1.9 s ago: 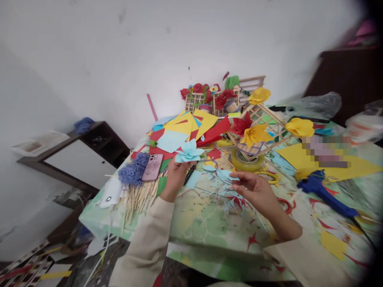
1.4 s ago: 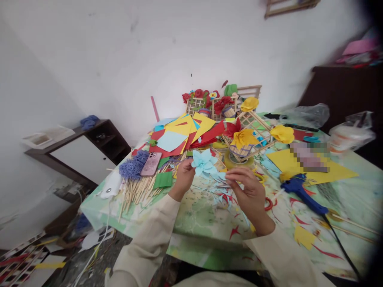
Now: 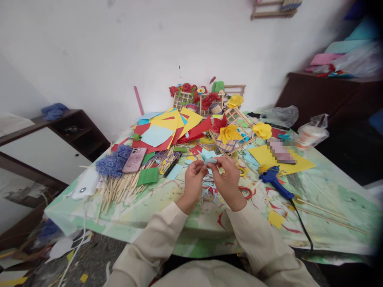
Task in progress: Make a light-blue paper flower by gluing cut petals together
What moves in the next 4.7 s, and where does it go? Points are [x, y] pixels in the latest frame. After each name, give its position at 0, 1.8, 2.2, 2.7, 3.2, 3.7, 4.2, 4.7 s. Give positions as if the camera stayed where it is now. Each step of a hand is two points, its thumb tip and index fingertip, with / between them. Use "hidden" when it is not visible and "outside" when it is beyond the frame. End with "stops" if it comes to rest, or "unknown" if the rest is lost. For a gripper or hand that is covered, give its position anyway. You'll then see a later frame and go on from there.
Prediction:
light-blue paper flower: [208, 155] [201, 180] [200, 179] [199, 160] [211, 165] [202, 162] [197, 158] [203, 153]
blue hot glue gun: [274, 179] [274, 179] [274, 179] [274, 179] [274, 179] [274, 179] [271, 177] [278, 172]
left hand: [207, 165]/[204, 164] [197, 178]/[191, 177] [196, 179]/[194, 178] [200, 169]/[195, 166] [208, 171]/[203, 168] [202, 167]/[200, 169] [200, 165]/[196, 168] [203, 159]/[201, 162]
right hand: [212, 163]/[209, 162] [207, 187]/[208, 183] [205, 183]/[205, 180] [208, 176]/[209, 169] [220, 165]/[219, 166] [219, 177]/[221, 181] [278, 189]/[277, 180] [279, 180]/[285, 172]

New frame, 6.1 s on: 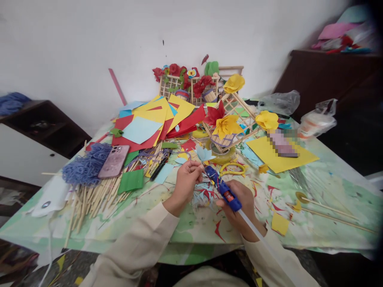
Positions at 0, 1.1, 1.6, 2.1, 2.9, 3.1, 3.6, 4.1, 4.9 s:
light-blue paper flower: [204, 155] [207, 159] [216, 170] [215, 169] [211, 170] [211, 169] [211, 166] [199, 155] [196, 156]
blue hot glue gun: [223, 188] [235, 172] [238, 169] [236, 170] [233, 172] [233, 171] [254, 175] [247, 181] [235, 195]
left hand: [205, 165]/[200, 166] [216, 177]/[208, 171] [227, 192]/[218, 182] [223, 188]/[216, 179] [223, 188]/[219, 178] [223, 189]/[216, 177] [211, 174]/[212, 174] [201, 164]/[200, 167] [195, 163]/[194, 163]
right hand: [218, 196]/[222, 192] [228, 178]/[233, 176] [235, 180]/[238, 176] [233, 180]/[235, 177] [231, 180]/[232, 175] [231, 181]/[232, 175] [254, 166]/[245, 165] [245, 178]/[234, 175] [223, 209]/[226, 196]

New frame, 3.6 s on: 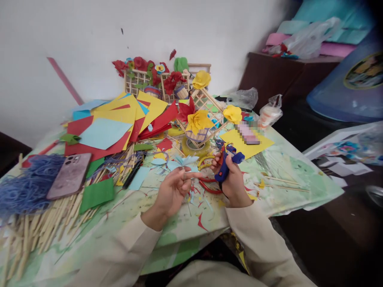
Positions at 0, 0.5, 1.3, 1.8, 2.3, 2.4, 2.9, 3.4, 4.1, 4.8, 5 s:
light-blue paper flower: [186, 163] [173, 154] [170, 155] [168, 157] [166, 159] [165, 160] [177, 153] stops
blue hot glue gun: [226, 165] [220, 171] [209, 186] [211, 194] [204, 194] [204, 194] [203, 184] stops
left hand: [187, 171]/[189, 170] [176, 162]/[176, 165] [170, 163]/[170, 162] unknown
right hand: [225, 156]/[218, 157] [218, 168]/[209, 168] [201, 202]/[203, 188] [201, 210]/[202, 186] [196, 211]/[198, 189] [196, 213]/[197, 189] [195, 199]/[202, 190] [191, 196]/[201, 192] [191, 193]/[200, 191] stops

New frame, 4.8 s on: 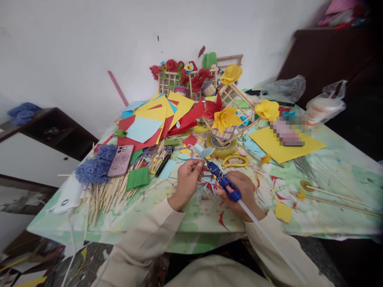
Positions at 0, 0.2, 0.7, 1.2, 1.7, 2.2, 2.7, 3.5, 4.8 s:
light-blue paper flower: [203, 151] [204, 151] [205, 151] [168, 135] [170, 136] [174, 138] [178, 139] [183, 141] [194, 148]
blue hot glue gun: [224, 182] [224, 182] [225, 181] [260, 159] [254, 166] [249, 175] [251, 182] stops
light-blue paper petal: hidden hidden hidden [207, 165] [207, 165] [207, 165] [207, 165] [216, 155] [205, 164]
left hand: [204, 162]/[205, 165] [203, 161]/[205, 165] [204, 162]/[205, 166] [173, 146]/[174, 147] [176, 148]/[177, 149] [178, 149]/[179, 150] [181, 150]/[182, 152] [186, 152]/[186, 153] [195, 158]/[195, 160]
right hand: [216, 189]/[224, 189] [215, 189]/[223, 189] [216, 189]/[224, 190] [254, 165]/[264, 168] [261, 172]/[263, 170] [258, 177]/[251, 171] unknown

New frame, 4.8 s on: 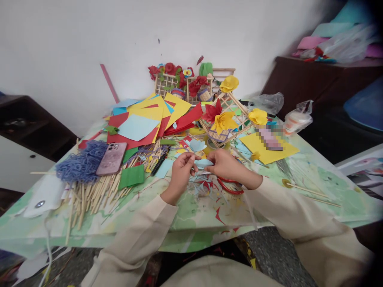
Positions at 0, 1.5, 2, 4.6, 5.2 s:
light-blue paper flower: [195, 147] [198, 147] [197, 148] [201, 165] [206, 155]
light-blue paper petal: [203, 163] [202, 150] [203, 149] hidden hidden
left hand: [196, 156]/[196, 158] [199, 158]/[199, 159] [199, 156]/[198, 161] [200, 168]/[195, 174] [206, 163]/[206, 168]
right hand: [208, 168]/[214, 168] [203, 151]/[204, 154] [203, 151]/[204, 153] [228, 162]/[222, 182] [207, 164]/[210, 162]

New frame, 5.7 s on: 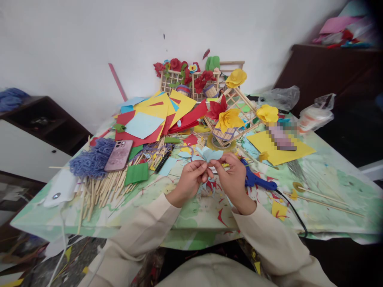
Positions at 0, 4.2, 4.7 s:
right hand: [213, 159]/[214, 165] [210, 167]/[213, 167] [209, 167]/[207, 165]

